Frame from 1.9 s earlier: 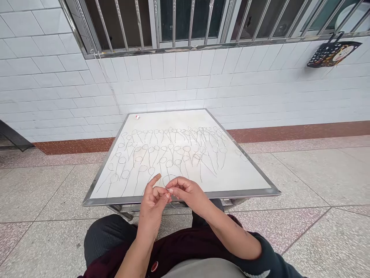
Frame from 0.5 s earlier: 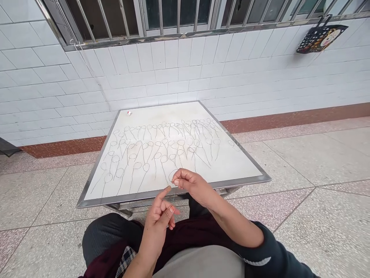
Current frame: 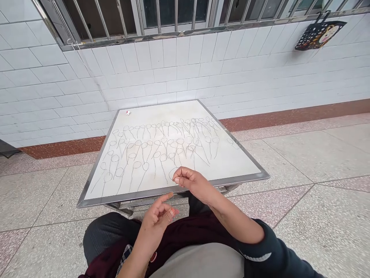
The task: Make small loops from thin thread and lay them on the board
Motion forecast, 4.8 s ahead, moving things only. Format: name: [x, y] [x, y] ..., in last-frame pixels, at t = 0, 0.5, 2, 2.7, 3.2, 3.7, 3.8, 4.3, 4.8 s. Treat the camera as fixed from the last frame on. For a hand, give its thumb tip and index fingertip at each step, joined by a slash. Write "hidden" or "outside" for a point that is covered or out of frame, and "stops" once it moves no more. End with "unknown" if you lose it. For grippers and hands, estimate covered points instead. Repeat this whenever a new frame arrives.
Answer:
thin thread loop: [173, 182] [171, 189] [183, 178] [222, 149] [219, 152] stops
thin thread: hidden hidden hidden [235, 136] [235, 138] [221, 142] [208, 147] [177, 175] [177, 177]
left hand: [173, 207]/[175, 196] [174, 196]/[181, 204] [177, 201]/[172, 190] unknown
right hand: [174, 180]/[176, 183] [171, 187]/[173, 189] [185, 171]/[185, 172] [226, 148]/[224, 149] [235, 140]/[237, 138] [224, 143]/[222, 144] [211, 148]/[210, 149] [180, 175]/[181, 177] [181, 178]/[179, 179]

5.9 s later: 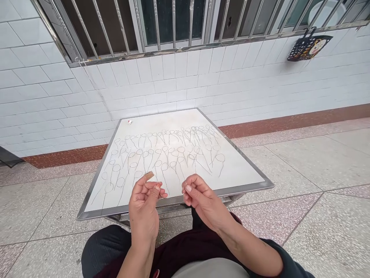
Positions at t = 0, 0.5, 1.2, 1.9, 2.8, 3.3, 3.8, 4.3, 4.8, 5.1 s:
thin thread: [175, 196] [156, 194] [165, 204] [158, 209] [171, 197] [175, 201] [178, 204] [181, 204] [183, 201] [182, 200]
left hand: [158, 183]/[152, 174] [138, 182]/[126, 171] [160, 186]/[150, 172] [148, 185]/[138, 171] [173, 198]/[163, 180] [177, 202]/[170, 184] [182, 204]/[173, 186] [185, 206]/[177, 189] [183, 208]/[179, 193] [181, 209]/[179, 195]
right hand: [186, 187]/[187, 190] [201, 184]/[203, 187] [168, 210]/[171, 212] [168, 224]/[172, 229] [175, 190]/[172, 191] [175, 197]/[174, 198] [177, 196]/[176, 199] [179, 194]/[179, 196] [182, 189]/[181, 191] [187, 184]/[180, 190]

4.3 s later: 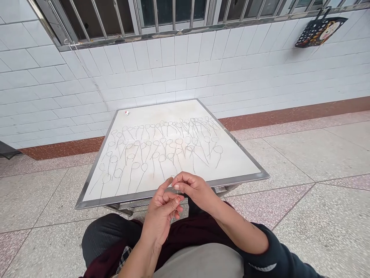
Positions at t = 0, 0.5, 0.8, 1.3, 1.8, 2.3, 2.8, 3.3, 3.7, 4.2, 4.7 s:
thin thread: [176, 194] [178, 191] [177, 190] [181, 194] [189, 195] [198, 210] [188, 197] [188, 186] [179, 186] [193, 187] [209, 183]
left hand: [180, 196]/[172, 180] [178, 197]/[175, 184] [176, 199]/[174, 186] [180, 201]/[176, 187] [187, 217]/[181, 198] [168, 210]/[163, 196] [185, 183]/[179, 171] [182, 187]/[181, 178] [176, 176]/[170, 165] [173, 170]/[169, 159] [178, 172]/[175, 162]
right hand: [174, 185]/[174, 186] [177, 180]/[177, 181] [183, 175]/[175, 181] [181, 185]/[181, 184] [199, 172]/[198, 173] [208, 184]/[204, 183] [196, 182]/[194, 181] [194, 174]/[194, 175] [183, 180]/[184, 182] [186, 167]/[180, 165] [190, 168]/[182, 169]

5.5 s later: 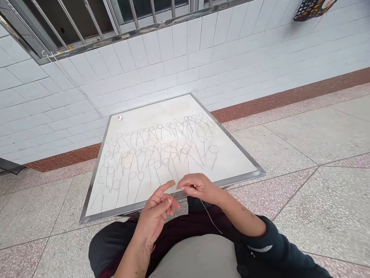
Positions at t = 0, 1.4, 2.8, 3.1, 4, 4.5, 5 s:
thin thread: [203, 205] [201, 213] [195, 217] [193, 217] [176, 195] [175, 194] [173, 191]
left hand: [172, 196]/[174, 183] [173, 200]/[173, 181] [167, 191]/[171, 178] [168, 192]/[171, 177] [169, 192]/[167, 175] [168, 191]/[164, 174] [167, 193]/[164, 174]
right hand: [184, 187]/[177, 190] [177, 200]/[173, 202] [179, 196]/[176, 196] [177, 197]/[174, 196] [176, 194]/[173, 193] [177, 194]/[173, 191] [178, 192]/[173, 191]

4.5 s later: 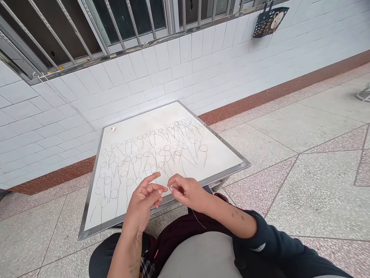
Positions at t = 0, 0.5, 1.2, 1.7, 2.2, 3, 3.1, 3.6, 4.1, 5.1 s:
thin thread: [171, 191] [169, 188] [167, 191] [167, 189] [165, 188] [170, 204] [170, 204] [169, 205] [169, 201] [168, 200]
left hand: [164, 187]/[159, 174] [163, 189]/[159, 174] [163, 193]/[163, 181] [163, 192]/[162, 178] [159, 187]/[154, 172] [158, 187]/[158, 172] [159, 188]/[160, 173] [159, 189]/[162, 176] [147, 203]/[145, 190] [169, 210]/[176, 208]
right hand: [173, 190]/[169, 189] [174, 189]/[169, 188] [172, 188]/[168, 192] [171, 187]/[168, 191] [170, 191]/[167, 189] [165, 191]/[165, 194] [166, 193]/[165, 196] [165, 197]/[166, 197] [168, 185]/[168, 189] [165, 183]/[164, 187]

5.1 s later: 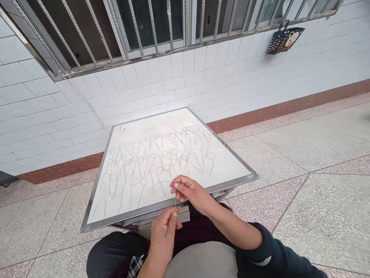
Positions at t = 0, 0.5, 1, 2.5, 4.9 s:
thin thread: [175, 201] [180, 204] [182, 204] [190, 189] [210, 157]
left hand: [176, 211]/[182, 211] [180, 214]/[187, 222] [182, 224]/[188, 236] [190, 201]/[196, 205] unknown
right hand: [174, 184]/[172, 188] [178, 185]/[176, 189] [184, 178]/[181, 182] [190, 173]/[186, 175] [212, 153]/[212, 156]

